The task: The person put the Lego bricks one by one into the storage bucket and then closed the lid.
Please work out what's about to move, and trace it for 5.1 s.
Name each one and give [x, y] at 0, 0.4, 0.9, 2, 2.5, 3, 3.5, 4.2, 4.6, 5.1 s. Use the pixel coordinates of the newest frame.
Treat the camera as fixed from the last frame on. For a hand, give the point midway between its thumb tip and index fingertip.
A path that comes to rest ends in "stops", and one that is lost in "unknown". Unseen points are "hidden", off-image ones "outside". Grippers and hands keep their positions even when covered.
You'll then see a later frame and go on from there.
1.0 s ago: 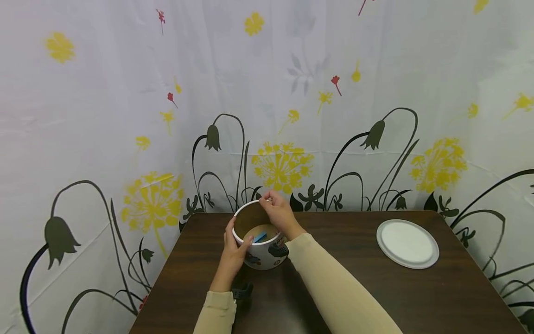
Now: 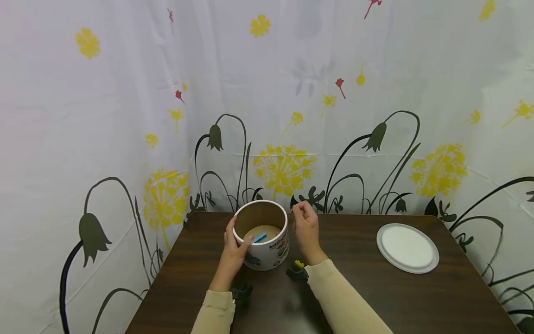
magenta Lego brick: [319, 257] [319, 257] [319, 257] [319, 259] [322, 259] [326, 250] [332, 248] [311, 231] [283, 205] [264, 195]
right hand: [282, 208] [311, 229] [320, 241] [306, 256] [310, 257] [315, 248] [322, 238] [303, 224] [277, 198] [257, 189]

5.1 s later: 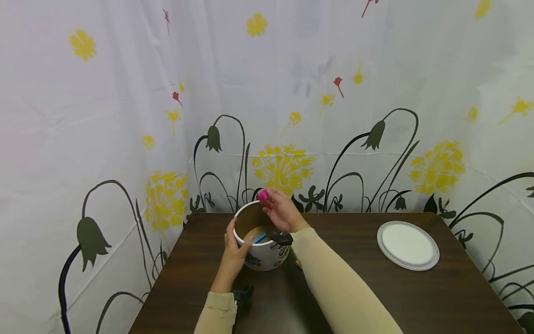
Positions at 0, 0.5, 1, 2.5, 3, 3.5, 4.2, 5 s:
magenta Lego brick: [264, 196] [262, 201] [256, 233] stops
right hand: [256, 190] [252, 193] [252, 193] [257, 235] [272, 228] [298, 243] [311, 256] [304, 261]

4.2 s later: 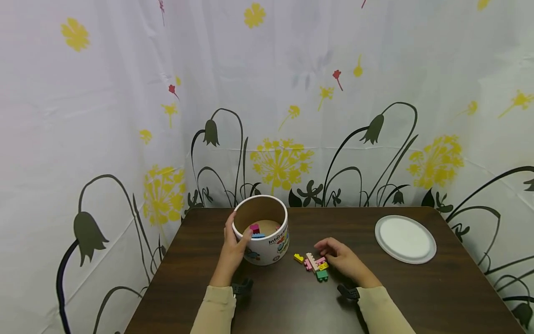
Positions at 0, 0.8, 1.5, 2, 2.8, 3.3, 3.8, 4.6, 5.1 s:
small pink Lego brick: [320, 261] [320, 261] [314, 258] [322, 248] [313, 260] [314, 260] [319, 246] [269, 182] [260, 199]
right hand: [310, 250] [303, 255] [302, 254] [307, 244] [300, 257] [301, 257] [306, 242] [261, 182] [249, 195]

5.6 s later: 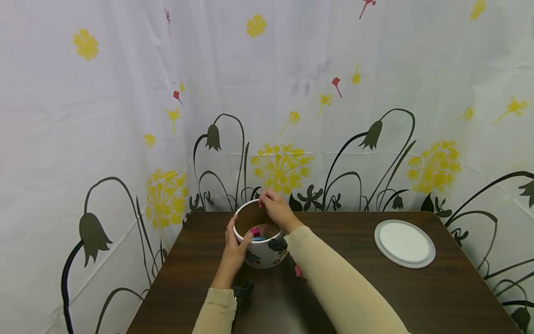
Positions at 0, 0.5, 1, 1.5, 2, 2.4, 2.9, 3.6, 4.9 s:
small yellow Lego brick: [317, 270] [317, 270] [317, 270] [317, 270] [317, 270] [317, 270] [317, 268] [318, 269] [308, 223]
right hand: [250, 199] [243, 208] [246, 210] [256, 223] [278, 235] [308, 244] [302, 264] [302, 269] [299, 220]

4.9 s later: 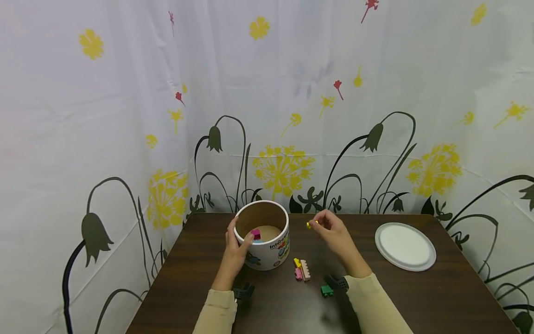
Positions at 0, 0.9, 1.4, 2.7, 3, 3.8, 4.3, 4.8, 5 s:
small yellow Lego brick: [310, 225] [263, 206] [263, 207] [269, 240] stops
right hand: [301, 222] [256, 198] [255, 200] [257, 203] [260, 203] [283, 224] [311, 244] [315, 276] [315, 282]

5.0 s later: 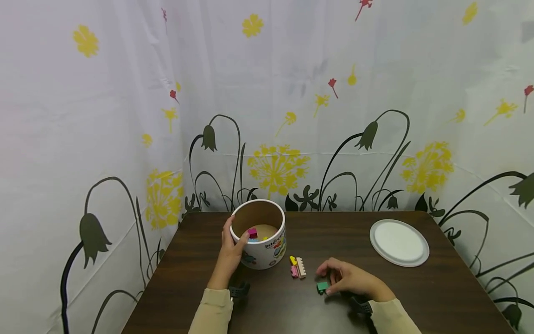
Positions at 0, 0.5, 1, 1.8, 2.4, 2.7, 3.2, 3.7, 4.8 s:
green Lego brick: [322, 287] [322, 284] [329, 257] [309, 248] [271, 202] [260, 205] [256, 214] [256, 213] hidden
right hand: [311, 280] [309, 283] [314, 259] [298, 247] [266, 200] [254, 201] [247, 208] stops

